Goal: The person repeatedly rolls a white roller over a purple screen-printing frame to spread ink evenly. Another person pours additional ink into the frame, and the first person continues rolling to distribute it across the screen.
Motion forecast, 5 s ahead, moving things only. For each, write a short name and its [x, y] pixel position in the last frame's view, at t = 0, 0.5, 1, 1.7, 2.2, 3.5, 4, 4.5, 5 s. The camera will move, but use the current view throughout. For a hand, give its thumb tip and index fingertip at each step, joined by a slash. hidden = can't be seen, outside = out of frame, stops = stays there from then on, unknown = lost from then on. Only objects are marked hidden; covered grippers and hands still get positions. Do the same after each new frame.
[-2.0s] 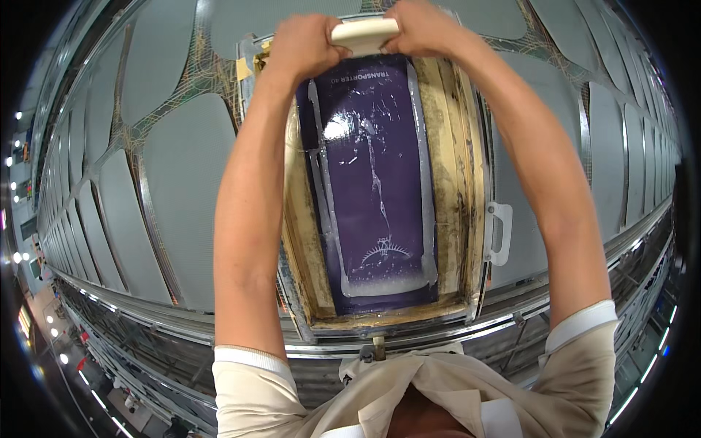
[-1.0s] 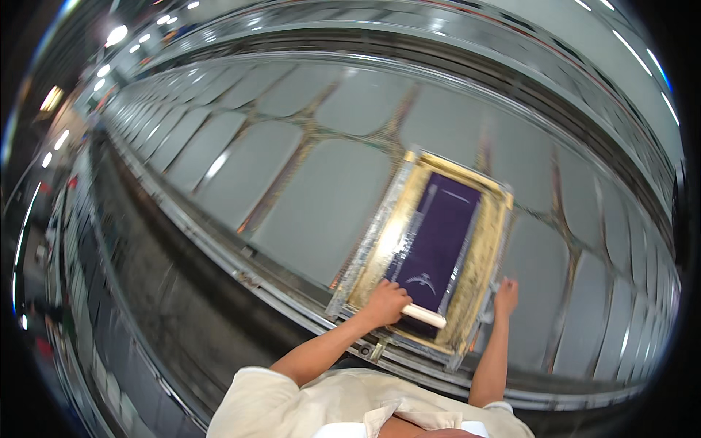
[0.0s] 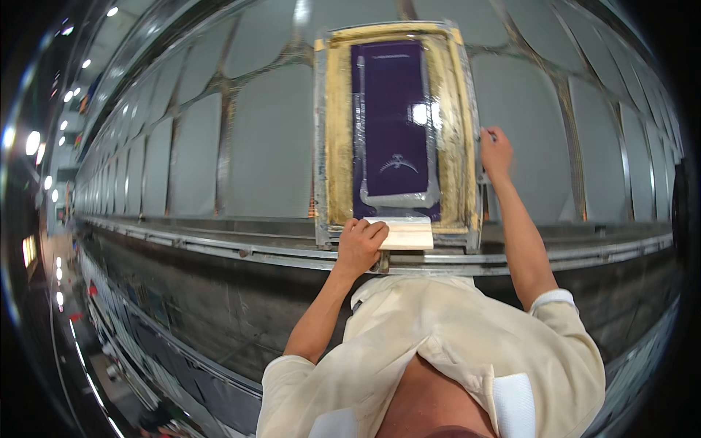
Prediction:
white squeegee: [399, 234] [400, 107] [390, 36] [404, 204] [395, 42] [419, 212] [281, 204] [278, 226] [285, 77]
purple screen-printing frame: [394, 129] [397, 136] [397, 136] [397, 136] [397, 136] [410, 138] [294, 129] [300, 139] [288, 140]
left hand: [373, 246]/[384, 228] [375, 115]/[385, 103] [383, 48]/[379, 39] [390, 214]/[390, 205] [386, 53]/[380, 41] [392, 216]/[395, 209] [264, 213]/[267, 203] [261, 232]/[266, 218] [270, 89]/[273, 77]
right hand: [483, 130]/[486, 132] [453, 95]/[458, 85] [402, 45]/[406, 38] [418, 211]/[422, 201] [406, 53]/[410, 43] [496, 130]/[498, 136] [361, 126]/[366, 127] [367, 130]/[374, 131] [289, 75]/[297, 56]

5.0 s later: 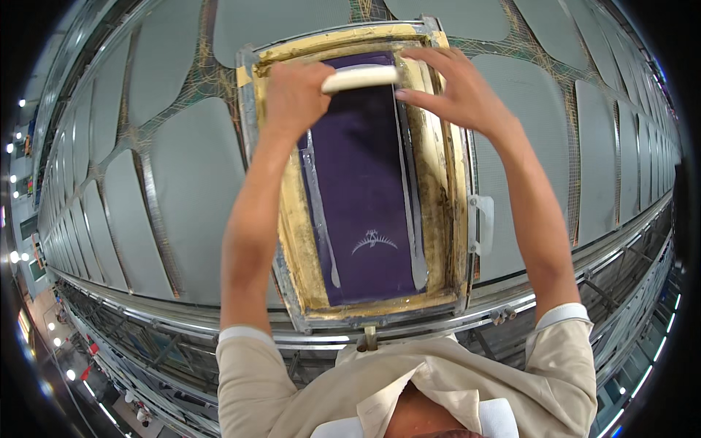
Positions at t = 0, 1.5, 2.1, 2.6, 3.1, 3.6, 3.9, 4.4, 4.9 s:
white squeegee: [356, 79] [359, 72] [356, 88] [387, 279] [387, 285] [247, 298] [265, 315] [207, 140] [202, 82]
purple screen-printing frame: [359, 173] [359, 173] [359, 173] [359, 173] [369, 159] [236, 181] [244, 182] [238, 197] [238, 197]
left hand: [327, 98]/[332, 77] [340, 90]/[336, 74] [342, 106]/[335, 89] [364, 285]/[364, 278] [359, 292]/[362, 282] [235, 304]/[232, 298] [249, 320]/[250, 314] [188, 156]/[191, 144] [193, 100]/[191, 87]
right hand: [404, 93]/[407, 55] [384, 85]/[383, 69] [381, 102]/[380, 86] [400, 273]/[409, 245] [493, 166]/[494, 165] [326, 185]/[336, 180] [331, 184]/[342, 179] [239, 142]/[252, 114] [216, 90]/[223, 74]

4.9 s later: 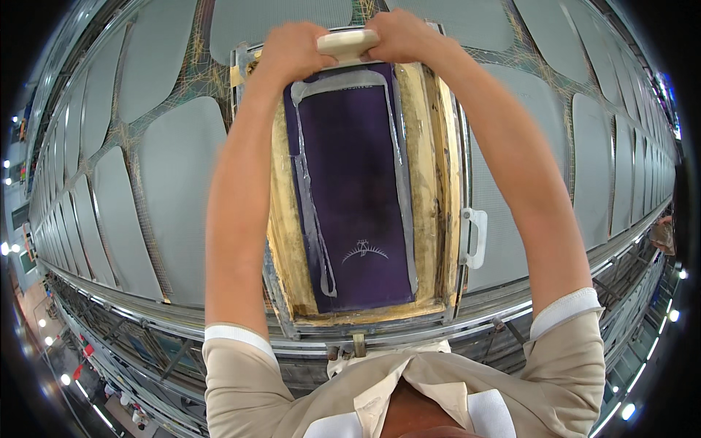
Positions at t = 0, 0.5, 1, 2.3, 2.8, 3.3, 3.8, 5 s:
white squeegee: [347, 45] [376, 272] [358, 100] [377, 289] [324, 303] [221, 318] [199, 233] [220, 295]
purple screen-printing frame: [355, 181] [355, 181] [355, 181] [356, 177] [298, 178] [203, 205] [213, 202] [213, 202]
left hand: [333, 60]/[327, 45] [359, 279]/[355, 274] [339, 118]/[333, 105] [356, 297]/[360, 288] [299, 309]/[302, 300] [206, 324]/[207, 318] [184, 244]/[185, 231] [209, 297]/[205, 292]
right hand: [368, 59]/[372, 45] [391, 277]/[399, 267] [378, 113]/[385, 99] [476, 173]/[483, 168] [445, 178]/[446, 180] [285, 206]/[293, 205] [288, 208]/[304, 196] [233, 298]/[235, 291]

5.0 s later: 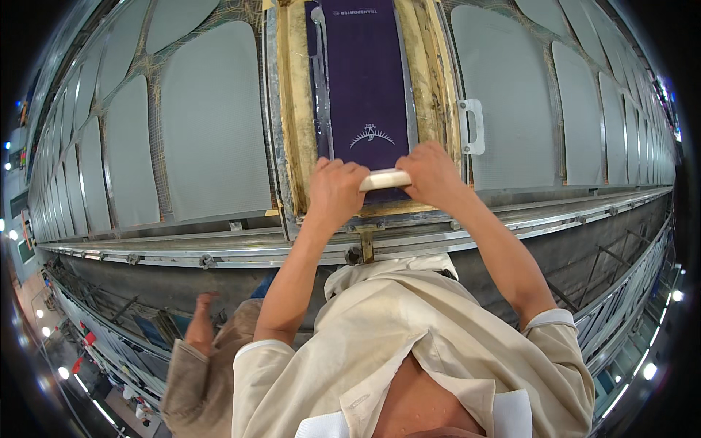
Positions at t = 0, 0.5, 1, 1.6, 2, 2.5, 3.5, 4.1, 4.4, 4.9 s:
white squeegee: [383, 181] [366, 2] [367, 28] [386, 177] [381, 182] [242, 211] [228, 15] [239, 183] [238, 181] [234, 11]
purple screen-printing frame: [364, 96] [364, 96] [364, 96] [364, 96] [366, 93] [242, 106] [247, 116] stops
left hand: [363, 187]/[364, 178] [347, 12]/[346, 1] [353, 39]/[350, 27] [357, 187]/[362, 175] [350, 193]/[358, 180] [224, 223]/[228, 211] [217, 32]/[218, 20] [223, 185]/[223, 177] [223, 182]/[220, 175] [219, 28]/[220, 14]
right hand: [398, 184]/[405, 173] [384, 14]/[386, 5] [385, 41]/[388, 30] [464, 89]/[476, 79] [477, 85]/[479, 94] [324, 91]/[331, 98] [237, 22]/[244, 9] [255, 184]/[255, 173] [255, 180]/[256, 169] [247, 21]/[255, 10]

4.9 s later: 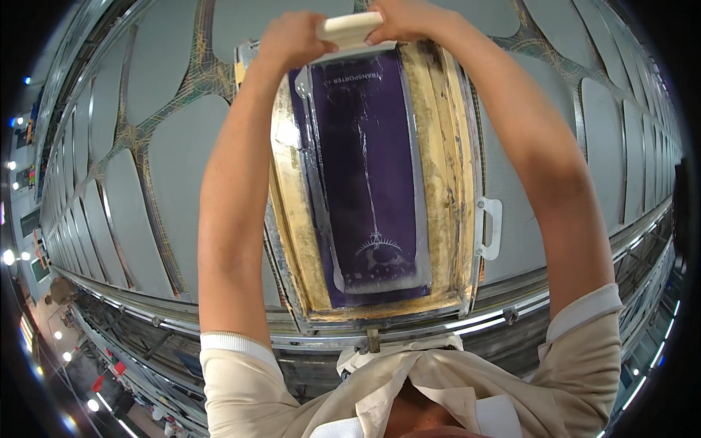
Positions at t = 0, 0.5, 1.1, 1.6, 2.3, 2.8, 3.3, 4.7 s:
white squeegee: [352, 30] [377, 171] [392, 285] [306, 294] [236, 283] [186, 101] [205, 165] [213, 199]
purple screen-printing frame: [364, 170] [364, 170] [366, 166] [284, 175] [225, 202] stops
left hand: [331, 50]/[327, 29] [357, 185]/[352, 177] [362, 293]/[371, 285] [282, 299]/[284, 292] [219, 285]/[220, 278] [179, 116]/[178, 100] [196, 182]/[193, 166] [204, 215]/[199, 201]
right hand: [373, 48]/[378, 34] [398, 181]/[402, 165] [487, 166]/[492, 161] [411, 170]/[419, 167] [316, 196]/[328, 191] [188, 115]/[191, 88] [222, 174]/[224, 157] [230, 207]/[230, 192]

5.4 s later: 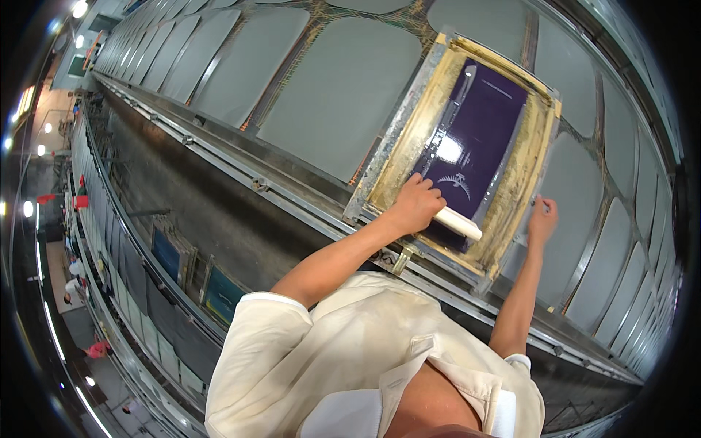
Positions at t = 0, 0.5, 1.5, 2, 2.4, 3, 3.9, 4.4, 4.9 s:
white squeegee: [451, 221] [343, 150] [375, 44] [393, 20] [333, 126] [391, 22] [319, 145] [314, 149] [230, 116]
purple screen-printing frame: [464, 151] [381, 95] [353, 92] [353, 92] [353, 92] [353, 92] [353, 92] [371, 103] [288, 65]
left hand: [427, 212]/[434, 207] [325, 147]/[334, 141] [349, 47]/[364, 36] [377, 23]/[382, 16] [317, 120]/[322, 115] [372, 25]/[376, 17] [302, 141]/[308, 135] [294, 147]/[303, 138] [217, 121]/[223, 111]
right hand: [542, 196]/[542, 203] [458, 136]/[461, 137] [396, 47]/[409, 41] [401, 32]/[412, 28] [345, 137]/[352, 127] [398, 35]/[408, 30] [327, 148]/[344, 140] [445, 120]/[451, 130] [327, 73]/[333, 80]

